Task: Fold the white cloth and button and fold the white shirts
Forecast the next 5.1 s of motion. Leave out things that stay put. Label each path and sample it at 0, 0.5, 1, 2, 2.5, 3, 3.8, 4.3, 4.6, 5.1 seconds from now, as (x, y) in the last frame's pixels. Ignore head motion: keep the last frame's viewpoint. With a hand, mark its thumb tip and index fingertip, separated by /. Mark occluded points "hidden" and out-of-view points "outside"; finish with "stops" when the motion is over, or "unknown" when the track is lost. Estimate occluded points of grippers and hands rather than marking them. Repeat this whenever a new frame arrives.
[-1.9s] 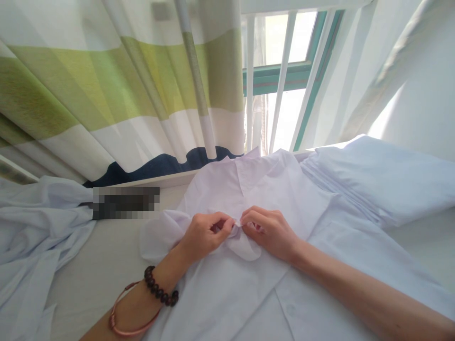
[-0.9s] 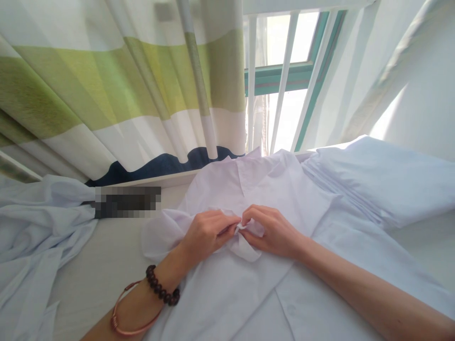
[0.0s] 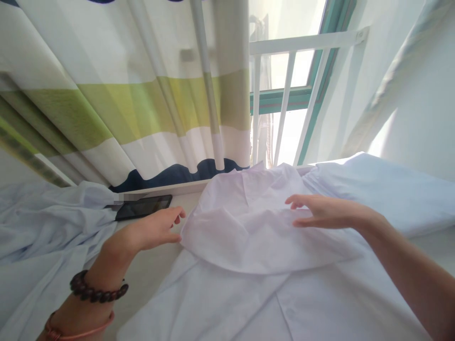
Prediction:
white long-sleeved button shirt: (264, 270) (257, 267) (254, 269) (262, 281) (263, 282) (262, 275) (259, 270) (271, 270) (271, 268) (270, 265)
left hand: (182, 238)/(187, 224) (192, 225)/(194, 224) (188, 205)/(185, 201) outside/(194, 273) outside/(193, 272) (204, 223)/(188, 221) (191, 239)/(199, 226) (181, 215)/(190, 213) (178, 230)/(182, 228) (182, 226)/(182, 228)
right hand: (298, 221)/(288, 208) (284, 280)/(278, 267) (293, 279)/(295, 262) (300, 252)/(303, 247) (282, 207)/(286, 217) (300, 242)/(277, 221) (300, 183)/(294, 187) (332, 195)/(311, 179) (333, 222)/(319, 210) (302, 198)/(302, 200)

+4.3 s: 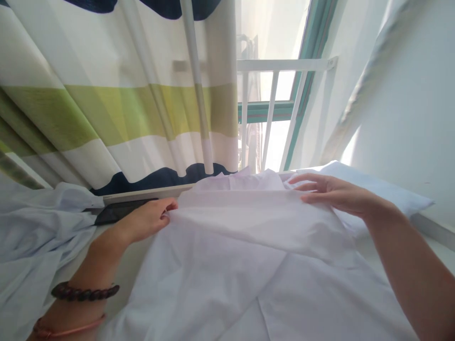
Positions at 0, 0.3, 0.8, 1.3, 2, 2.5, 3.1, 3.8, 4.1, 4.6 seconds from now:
white long-sleeved button shirt: (249, 267) (250, 267) (250, 264) (251, 265) (238, 262) (220, 253) (227, 253) (241, 265) (241, 267) (241, 271)
left hand: (166, 218)/(175, 215) (162, 233)/(166, 231) (166, 229)/(166, 232) (168, 234)/(164, 234) (156, 242)/(166, 227) (154, 245)/(158, 230) (152, 248)/(156, 240) (160, 241)/(167, 228) (153, 241)/(162, 221) (153, 248)/(162, 231)
right hand: (302, 197)/(287, 184) (305, 222)/(295, 212) (279, 200)/(280, 203) (305, 220)/(304, 218) (195, 205)/(198, 201) (173, 203)/(183, 205) (182, 209)/(189, 206) (282, 227)/(287, 224) (292, 206)/(304, 217) (309, 225)/(323, 229)

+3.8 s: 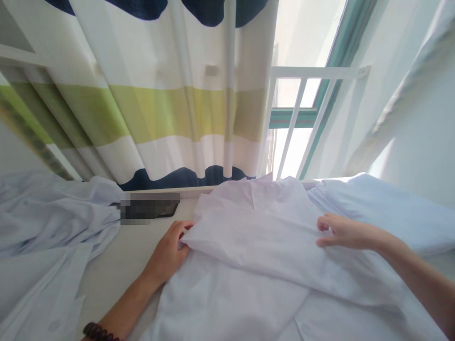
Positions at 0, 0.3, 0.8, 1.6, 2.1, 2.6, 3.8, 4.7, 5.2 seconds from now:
white long-sleeved button shirt: (274, 275) (278, 278) (276, 282) (269, 276) (269, 273) (268, 274) (267, 273) (271, 270) (268, 263)
left hand: (189, 241)/(195, 228) (182, 240)/(189, 220) (181, 247)/(189, 230) (181, 252)/(194, 242) (180, 249)/(187, 238) (180, 249)/(188, 240) (173, 252)/(184, 257) unknown
right hand: (316, 238)/(320, 235) (332, 217)/(344, 229) (348, 239)/(366, 245) (214, 199)/(219, 197) (210, 193)/(212, 197) (206, 206)/(211, 200) (208, 190)/(216, 201) (269, 238)/(262, 219) (273, 252)/(260, 227)

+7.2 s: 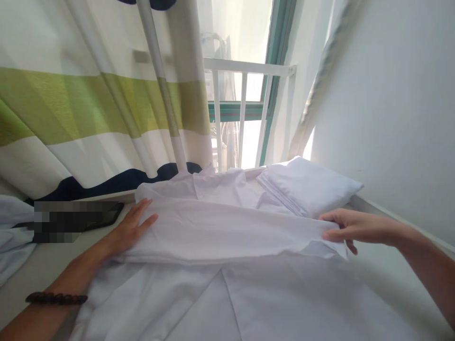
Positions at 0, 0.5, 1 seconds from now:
white long-sleeved button shirt: (223, 265) (210, 273) (210, 273)
left hand: (154, 215)/(150, 202) (114, 256)/(123, 228) (104, 267)/(104, 266)
right hand: (324, 243)/(327, 243) (296, 241)/(296, 236) (249, 230)/(254, 225)

